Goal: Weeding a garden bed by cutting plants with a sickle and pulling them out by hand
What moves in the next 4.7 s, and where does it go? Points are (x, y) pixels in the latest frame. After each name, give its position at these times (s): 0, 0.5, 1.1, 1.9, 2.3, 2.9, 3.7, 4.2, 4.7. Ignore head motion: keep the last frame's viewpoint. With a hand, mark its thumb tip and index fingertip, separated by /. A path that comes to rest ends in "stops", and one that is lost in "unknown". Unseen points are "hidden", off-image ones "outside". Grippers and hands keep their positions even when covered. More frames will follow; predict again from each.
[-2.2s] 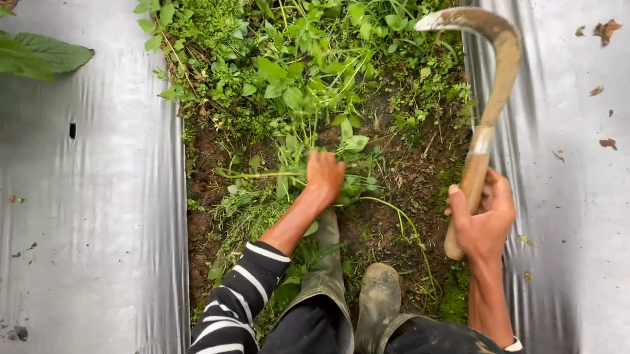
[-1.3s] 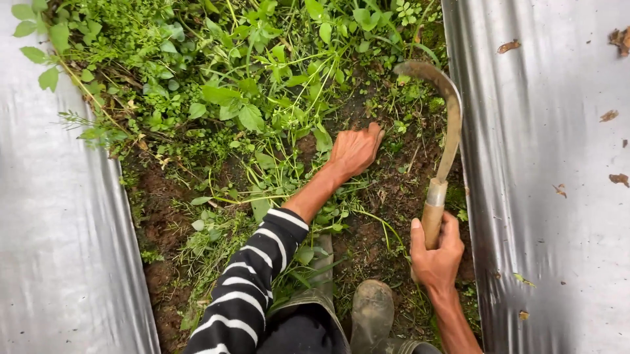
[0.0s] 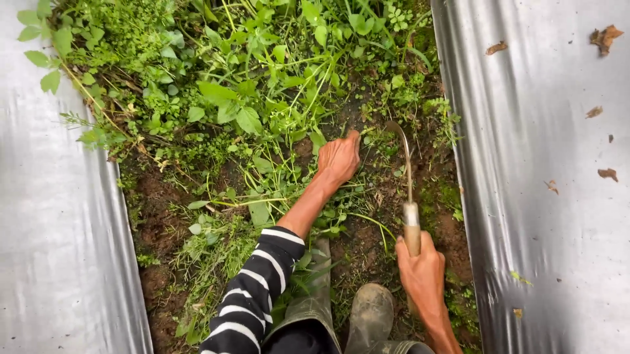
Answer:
sickle with wooden handle: (409, 192) (417, 194) (420, 206) (430, 203) (432, 207) (428, 211) (438, 222) (444, 229) (446, 231)
pile of cut weeds: (241, 228) (241, 228) (241, 228) (241, 228) (241, 228) (241, 228) (241, 228) (258, 223) (264, 223)
left hand: (354, 138)/(352, 156) (350, 136)/(354, 143) (353, 154)/(349, 161) (368, 139)/(362, 145) (356, 187)/(341, 201) (378, 176)/(369, 178) (366, 235)/(379, 183) (334, 192)/(330, 208) (369, 206)/(380, 198)
right hand: (402, 243)/(406, 240) (400, 238)/(404, 242) (398, 250)/(395, 256) (407, 245)/(407, 253) (410, 248)/(411, 255) (409, 253)/(408, 259) (410, 264)/(410, 267) (413, 271)/(415, 275) (416, 269)/(415, 274)

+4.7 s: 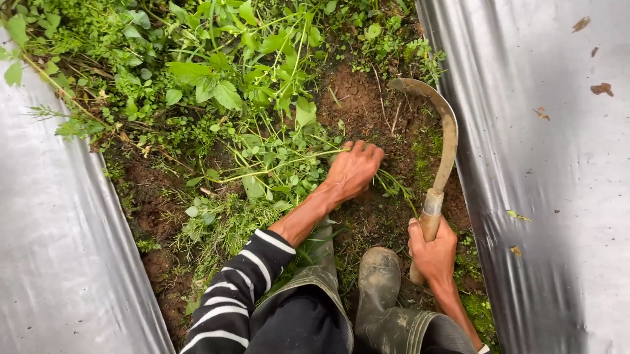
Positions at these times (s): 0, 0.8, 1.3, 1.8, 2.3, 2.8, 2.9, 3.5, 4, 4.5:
sickle with wooden handle: (440, 180) (425, 176) (369, 166) (380, 173) (460, 153) (482, 144) (475, 144) (493, 160) (500, 168) (483, 156)
pile of cut weeds: (258, 197) (248, 198) (243, 222) (226, 241) (238, 208) (224, 202) stops
left hand: (363, 168)/(373, 159) (309, 157)/(312, 153) (299, 186)/(291, 168) (305, 217)/(295, 179) (339, 192)/(333, 186) (397, 71)/(412, 74) (362, 64)/(374, 60) (384, 77)/(389, 96) (382, 72)/(387, 67) (369, 36)/(368, 43)
right hand: (414, 222)/(413, 227) (405, 218)/(407, 225) (364, 209)/(372, 216) (378, 219)/(379, 226) (404, 191)/(403, 212) (412, 181)/(410, 198) (408, 186)/(405, 204) (422, 193)/(420, 208) (428, 199)/(426, 211) (418, 193)/(418, 205)

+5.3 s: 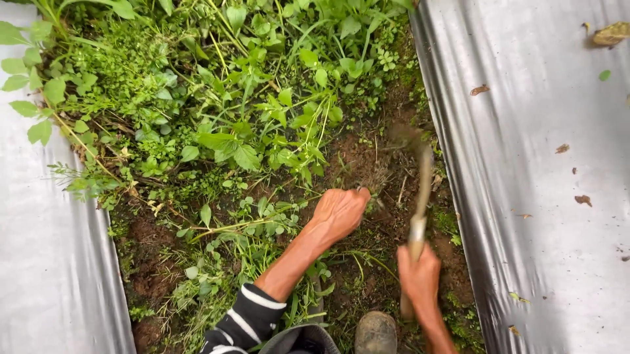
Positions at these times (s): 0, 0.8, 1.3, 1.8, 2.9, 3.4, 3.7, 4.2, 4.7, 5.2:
sickle with wooden handle: (420, 208) (407, 213) (409, 230) (453, 239) (393, 191) (379, 212) (387, 219) (392, 197) (391, 188) (372, 203)
pile of cut weeds: (238, 264) (238, 264) (238, 264) (238, 264) (240, 272) (230, 259) (245, 285) (246, 298) stops
left hand: (350, 198)/(354, 208) (358, 217)/(350, 210) (357, 184)/(352, 183) (404, 183)/(394, 181) (305, 254)/(318, 241) (314, 210)/(308, 190) (303, 233)/(276, 201) (295, 261)/(277, 235) (297, 259)/(280, 232) (297, 254)/(279, 228)
right hand: (403, 249)/(403, 255) (390, 251)/(390, 256) (395, 271)/(395, 275) (417, 276)/(417, 285) (382, 229)/(371, 243) (377, 242)/(370, 259) (384, 243)/(378, 263) (388, 232)/(380, 248) (380, 223)/(372, 241) (371, 229)/(365, 246)

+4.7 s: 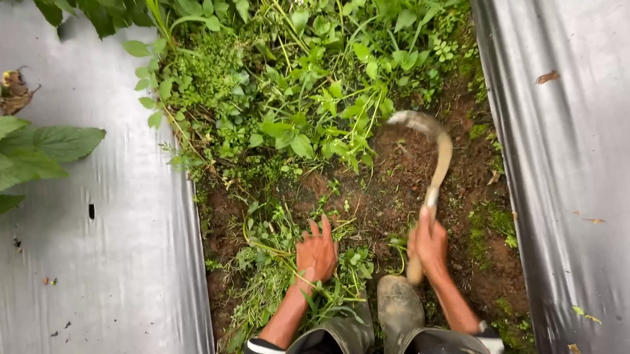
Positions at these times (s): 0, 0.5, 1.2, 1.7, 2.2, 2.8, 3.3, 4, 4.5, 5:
sickle with wooden handle: (435, 183) (414, 197) (398, 188) (377, 186) (398, 166) (390, 173) (367, 180) (382, 168) (351, 189) (372, 168)
left hand: (336, 242)/(322, 217) (337, 238)/(323, 213) (347, 230)/(332, 213) (338, 234)/(324, 214) (336, 239)/(323, 218) (335, 241)/(323, 218) (333, 243)/(322, 221) (337, 243)/(325, 220) stops
right hand: (421, 217)/(411, 234) (411, 222)/(403, 238) (396, 209)/(389, 229) (385, 207)/(381, 226) (391, 196)/(381, 218) (384, 200)/(377, 220) (375, 207)/(372, 226) (374, 193)/(371, 212) (361, 208)/(364, 226) (371, 197)/(372, 213)

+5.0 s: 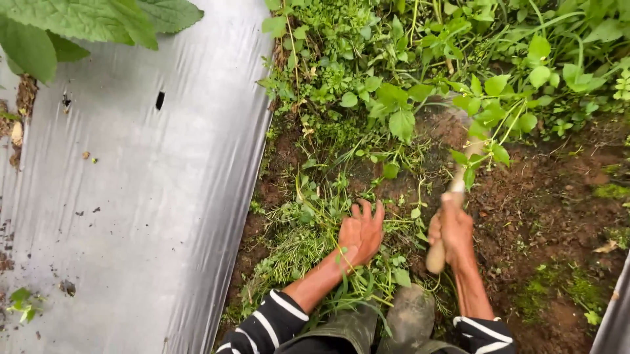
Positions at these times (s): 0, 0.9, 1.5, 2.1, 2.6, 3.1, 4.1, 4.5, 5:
sickle with wooden handle: (460, 175) (436, 171) (424, 159) (418, 156) (402, 193) (436, 169) (416, 178) (419, 201) (470, 213)
pile of cut weeds: (323, 246) (323, 246) (323, 246) (323, 246) (334, 231) (342, 251) stops
left hand: (383, 235)/(376, 207) (383, 232)/(376, 206) (382, 228)/(378, 204) (381, 230)/(377, 204) (373, 200)/(348, 156) (343, 168)/(331, 150) (354, 181)/(336, 148) (349, 201)/(356, 194) (378, 242)/(379, 223)
right hand: (444, 205)/(436, 220) (421, 204)/(413, 223) (411, 196)/(407, 213) (409, 192)/(406, 209) (405, 224)/(406, 239) (431, 199)/(420, 213) (412, 204)/(410, 221) (425, 228)/(423, 248) (455, 255)/(446, 267)

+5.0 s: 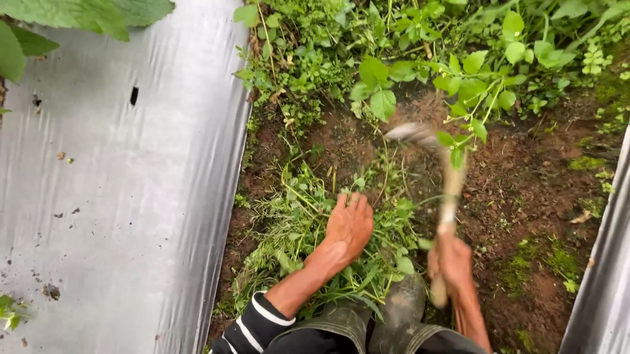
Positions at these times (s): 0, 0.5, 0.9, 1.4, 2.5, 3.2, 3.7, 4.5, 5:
sickle with wooden handle: (451, 197) (440, 206) (434, 198) (422, 182) (410, 180) (415, 178) (415, 152) (407, 103) (391, 48)
pile of cut weeds: (325, 241) (330, 240) (323, 240) (324, 244) (324, 244) (313, 245) (329, 226) stops
left hand: (363, 230)/(363, 212) (370, 216)/(361, 191) (358, 227)/(342, 232) (360, 232)/(343, 226) (351, 178)/(317, 146) (347, 193)/(336, 178) (357, 202)/(345, 161) (272, 107)/(275, 98) (275, 101)/(270, 76)
right hand: (438, 238)/(431, 251) (443, 228)/(433, 249) (433, 222)/(426, 245) (427, 202)/(422, 225) (410, 208)/(408, 228) (409, 208)/(411, 229) (413, 198)/(418, 202) (398, 147)/(409, 155) (372, 97)/(384, 112)

